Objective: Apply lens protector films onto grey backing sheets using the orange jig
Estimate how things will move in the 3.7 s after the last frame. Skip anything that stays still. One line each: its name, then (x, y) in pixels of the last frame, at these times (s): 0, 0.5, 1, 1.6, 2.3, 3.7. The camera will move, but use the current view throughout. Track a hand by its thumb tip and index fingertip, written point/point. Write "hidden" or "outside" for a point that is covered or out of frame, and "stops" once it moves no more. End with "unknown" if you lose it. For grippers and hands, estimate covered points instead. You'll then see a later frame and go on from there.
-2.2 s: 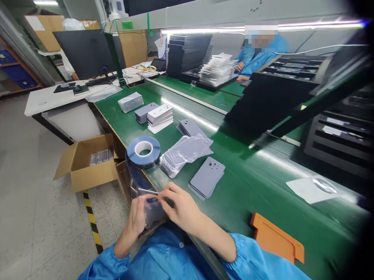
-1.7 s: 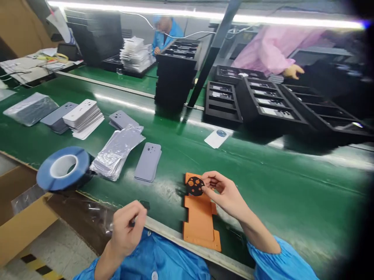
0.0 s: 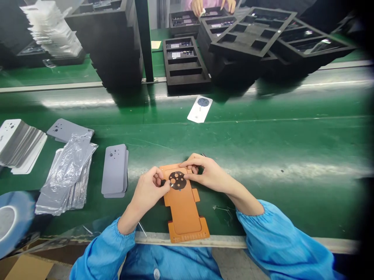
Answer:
grey and white phone backing sheet: (115, 169) (115, 169) (115, 167) (125, 173) (176, 206) (175, 201)
left hand: (166, 184)/(161, 182) (165, 186)/(163, 184) (130, 188)/(122, 174) (113, 200)/(113, 188) (164, 243)/(171, 233) (172, 247)/(186, 232)
right hand: (184, 174)/(179, 168) (186, 177)/(180, 167) (186, 179)/(180, 167) (187, 177)/(182, 166) (184, 184)/(180, 181) (174, 201)/(166, 180)

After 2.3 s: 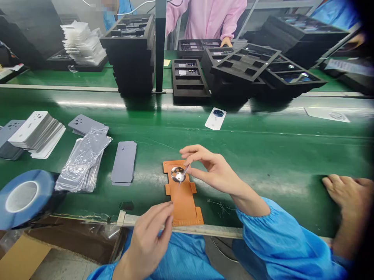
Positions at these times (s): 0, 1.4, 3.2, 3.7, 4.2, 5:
grey and white phone backing sheet: (180, 185) (174, 187) (160, 122) (125, 150) stops
left hand: (168, 216)/(175, 206) (171, 227)/(184, 217) (160, 210)/(164, 202) (167, 218)/(170, 217) unknown
right hand: (187, 167)/(185, 166) (175, 190)/(170, 172) (177, 116)/(180, 115) (151, 137)/(153, 136) (99, 241)/(98, 216) (103, 234)/(96, 220)

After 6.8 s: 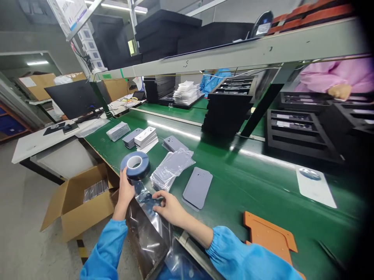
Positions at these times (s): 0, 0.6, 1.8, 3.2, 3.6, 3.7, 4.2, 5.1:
blue roll of lens films: (134, 164) (138, 159) (138, 159) (138, 159) (138, 159) (138, 159) (138, 159) (156, 152)
stack of clear plastic sleeves: (171, 169) (174, 169) (176, 181) hidden (115, 144) (117, 142) stops
left hand: (137, 181)/(127, 167) (158, 190)/(165, 161) (179, 174)/(172, 177) unknown
right hand: (155, 211)/(152, 200) (152, 218)/(149, 204) (164, 224)/(167, 221) (155, 155)/(158, 150) (157, 194)/(160, 176) (157, 194)/(162, 173) (156, 194)/(161, 174) (165, 202)/(168, 192)

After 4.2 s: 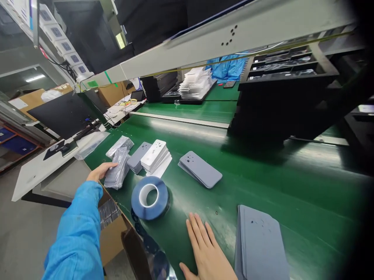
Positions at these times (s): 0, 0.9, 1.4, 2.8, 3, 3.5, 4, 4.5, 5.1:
blue roll of lens films: (150, 198) (171, 187) stops
left hand: (116, 160)/(117, 161) (168, 191)/(157, 175) outside outside outside outside outside outside unknown
right hand: (184, 259)/(185, 221) outside/(207, 276) outside unknown

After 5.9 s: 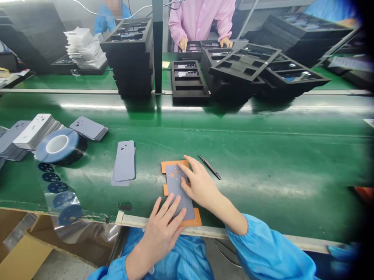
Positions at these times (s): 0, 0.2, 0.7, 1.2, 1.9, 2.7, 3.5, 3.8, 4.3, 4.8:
round black lens film: (71, 215) (71, 215) (71, 215) (71, 215) (71, 215) (75, 215) (175, 176) stops
grey and white phone backing sheet: (179, 191) (178, 188) (181, 192) (165, 191) (183, 116) (191, 116) stops
left hand: (178, 222)/(185, 210) (179, 223)/(186, 210) (168, 215)/(170, 203) (150, 194)/(150, 180) (70, 227)/(59, 223) (79, 217)/(83, 210) (159, 184)/(161, 183) (167, 174)/(165, 175) stops
right hand: (184, 178)/(176, 166) (172, 192)/(166, 177) (183, 193)/(181, 178) (164, 199)/(161, 184) (171, 120)/(173, 117) (75, 211)/(76, 210) (180, 174)/(177, 166) (183, 173)/(179, 164) (184, 173)/(179, 163) (184, 170)/(184, 164)

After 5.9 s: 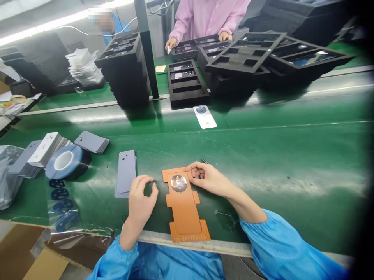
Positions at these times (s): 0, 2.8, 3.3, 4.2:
grey and white phone backing sheet: (127, 171) (179, 195) (182, 205) (171, 125)
left hand: (153, 184)/(152, 179) (223, 218)/(226, 202) (164, 218)/(168, 207) (79, 235)/(69, 226)
right hand: (189, 180)/(186, 173) (172, 206)/(171, 181) (185, 219)/(182, 194) (172, 129)/(175, 127)

